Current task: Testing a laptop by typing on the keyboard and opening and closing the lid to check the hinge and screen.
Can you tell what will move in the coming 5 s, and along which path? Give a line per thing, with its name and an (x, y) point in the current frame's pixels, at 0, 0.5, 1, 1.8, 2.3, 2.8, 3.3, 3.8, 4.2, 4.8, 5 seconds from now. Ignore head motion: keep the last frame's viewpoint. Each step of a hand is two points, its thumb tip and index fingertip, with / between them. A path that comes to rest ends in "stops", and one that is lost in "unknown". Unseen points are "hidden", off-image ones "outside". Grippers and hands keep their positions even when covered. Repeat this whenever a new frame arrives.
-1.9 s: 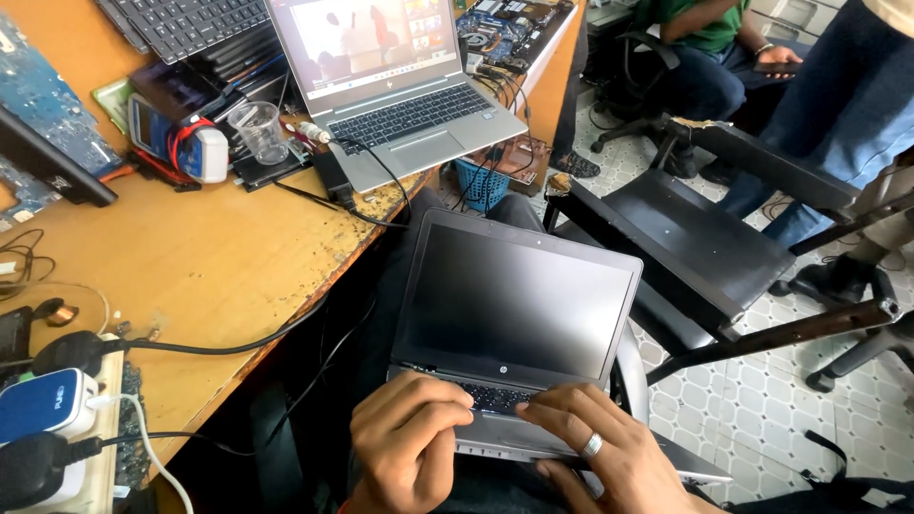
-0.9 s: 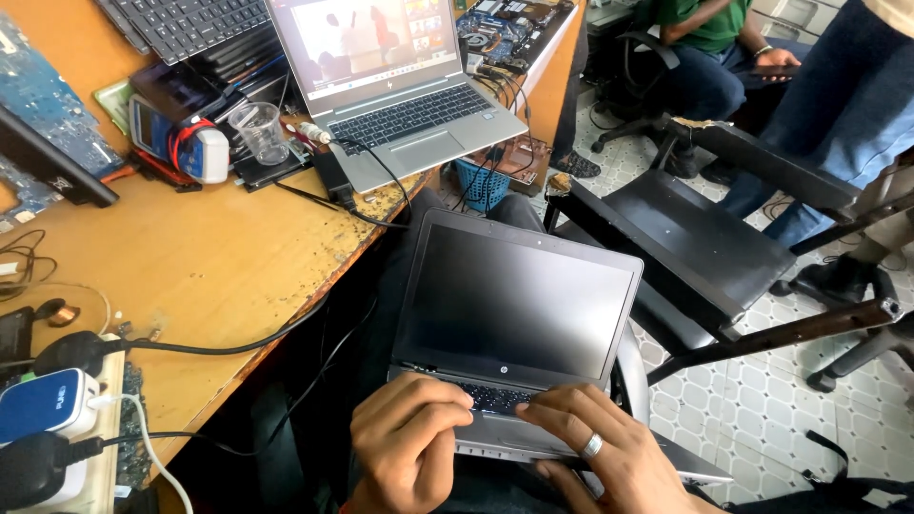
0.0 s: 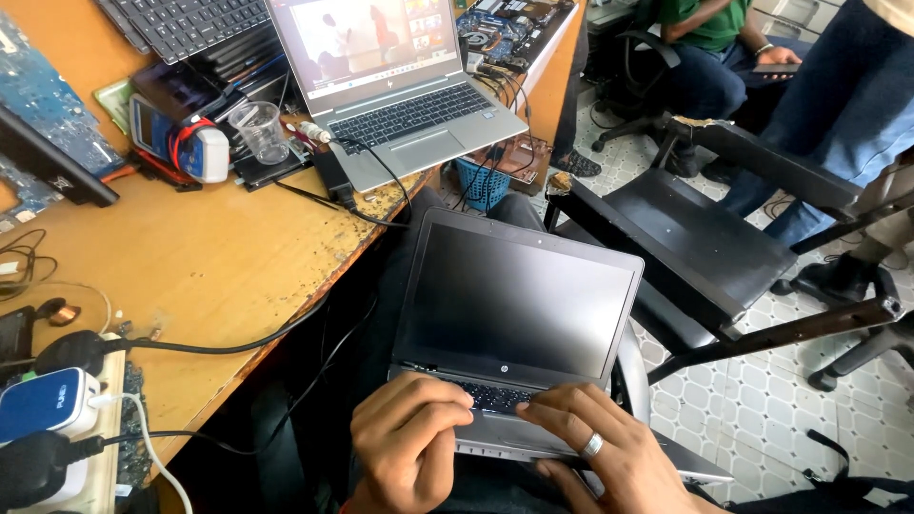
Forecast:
left hand: (439, 402)/(468, 421) (440, 402)/(467, 420) (438, 402)/(465, 421) (437, 404)/(466, 421) (439, 405)/(467, 420) (439, 404)/(466, 421) (438, 403)/(465, 421) (437, 404)/(466, 420) (439, 401)/(467, 417) (439, 401)/(466, 417) (435, 406)/(462, 395)

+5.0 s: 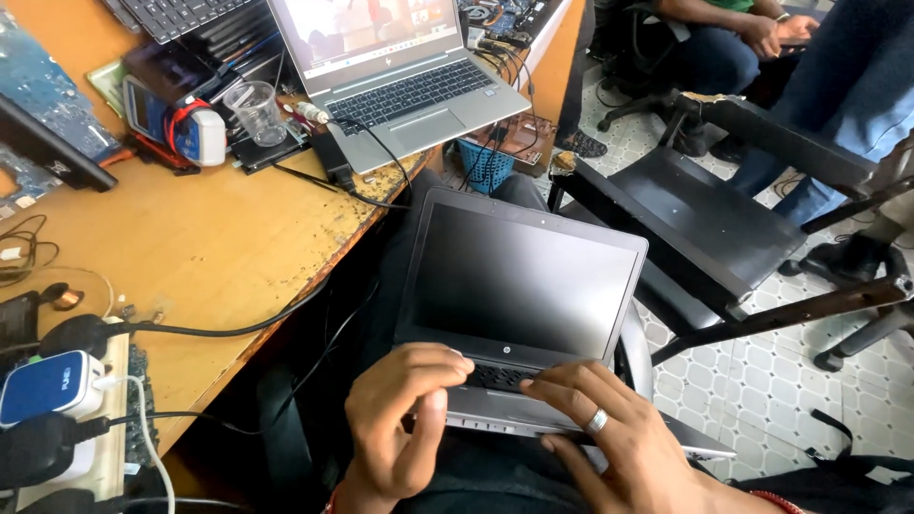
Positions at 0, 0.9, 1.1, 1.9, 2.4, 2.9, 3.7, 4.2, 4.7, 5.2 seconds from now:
left hand: (433, 389)/(461, 378) (396, 370)/(410, 354) (403, 357)/(410, 355) stops

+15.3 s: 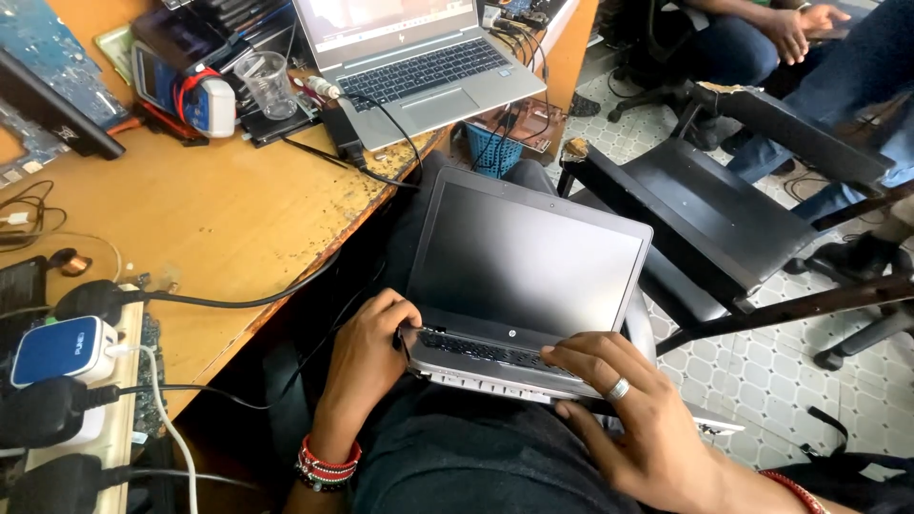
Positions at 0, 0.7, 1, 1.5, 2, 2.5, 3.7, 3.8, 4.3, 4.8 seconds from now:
left hand: (403, 332)/(414, 329) (392, 376)/(407, 330) (402, 360)/(408, 352) (406, 347)/(417, 346) (407, 317)/(398, 344) (365, 295)/(396, 326) (366, 306)/(393, 320) (365, 307)/(391, 318) (342, 308)/(381, 331) (350, 312)/(385, 336)

